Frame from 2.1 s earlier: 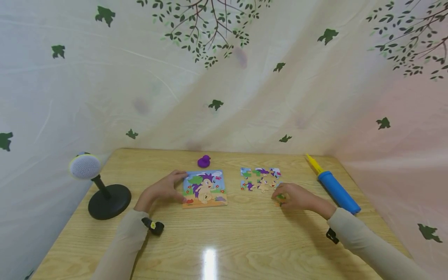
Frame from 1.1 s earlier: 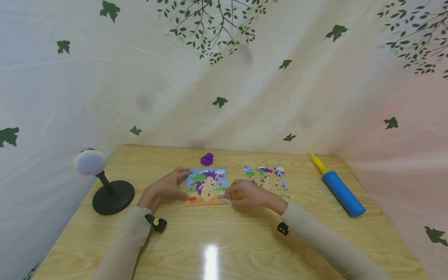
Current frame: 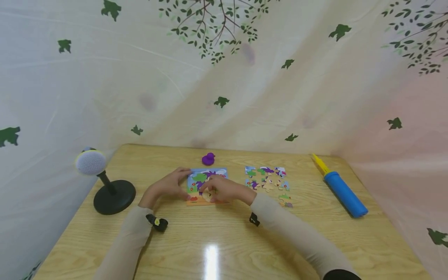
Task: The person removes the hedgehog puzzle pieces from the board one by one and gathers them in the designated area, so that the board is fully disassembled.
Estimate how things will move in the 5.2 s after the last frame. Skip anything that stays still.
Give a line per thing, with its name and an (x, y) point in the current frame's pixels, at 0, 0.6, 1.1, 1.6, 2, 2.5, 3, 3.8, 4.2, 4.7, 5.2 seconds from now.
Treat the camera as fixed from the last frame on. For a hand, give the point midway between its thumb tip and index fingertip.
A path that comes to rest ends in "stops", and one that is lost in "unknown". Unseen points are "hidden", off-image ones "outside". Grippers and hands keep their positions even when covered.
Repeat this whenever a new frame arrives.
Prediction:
tan puzzle piece with hedgehog belly: (207, 196) (207, 196) (207, 196) (209, 196) (210, 195) (211, 193) (210, 193) (211, 192) (226, 193) (252, 193) (264, 197)
right hand: (206, 197) (206, 197) (206, 197) (207, 198) (209, 198) (210, 196) (210, 195) (210, 197) (224, 197) (249, 196) (261, 200)

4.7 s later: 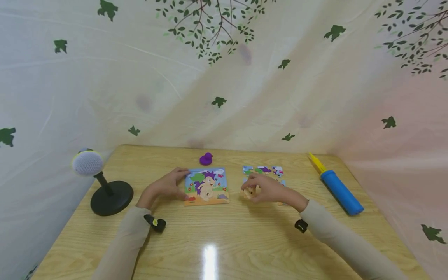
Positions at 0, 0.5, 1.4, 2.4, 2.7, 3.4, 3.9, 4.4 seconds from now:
tan puzzle piece with hedgehog belly: (250, 192) (261, 197) (264, 198) stops
right hand: (246, 195) (259, 199) (263, 201) (263, 200) (263, 200) (262, 198) (236, 194) (203, 193)

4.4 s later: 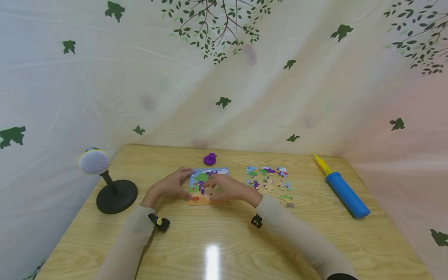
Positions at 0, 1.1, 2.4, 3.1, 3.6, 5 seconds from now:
puzzle corner piece with red rock: (195, 197) (196, 196) (197, 196) (198, 194) (200, 194) (231, 192)
right hand: (207, 193) (197, 198) (198, 197) (199, 195) (202, 195) (229, 193)

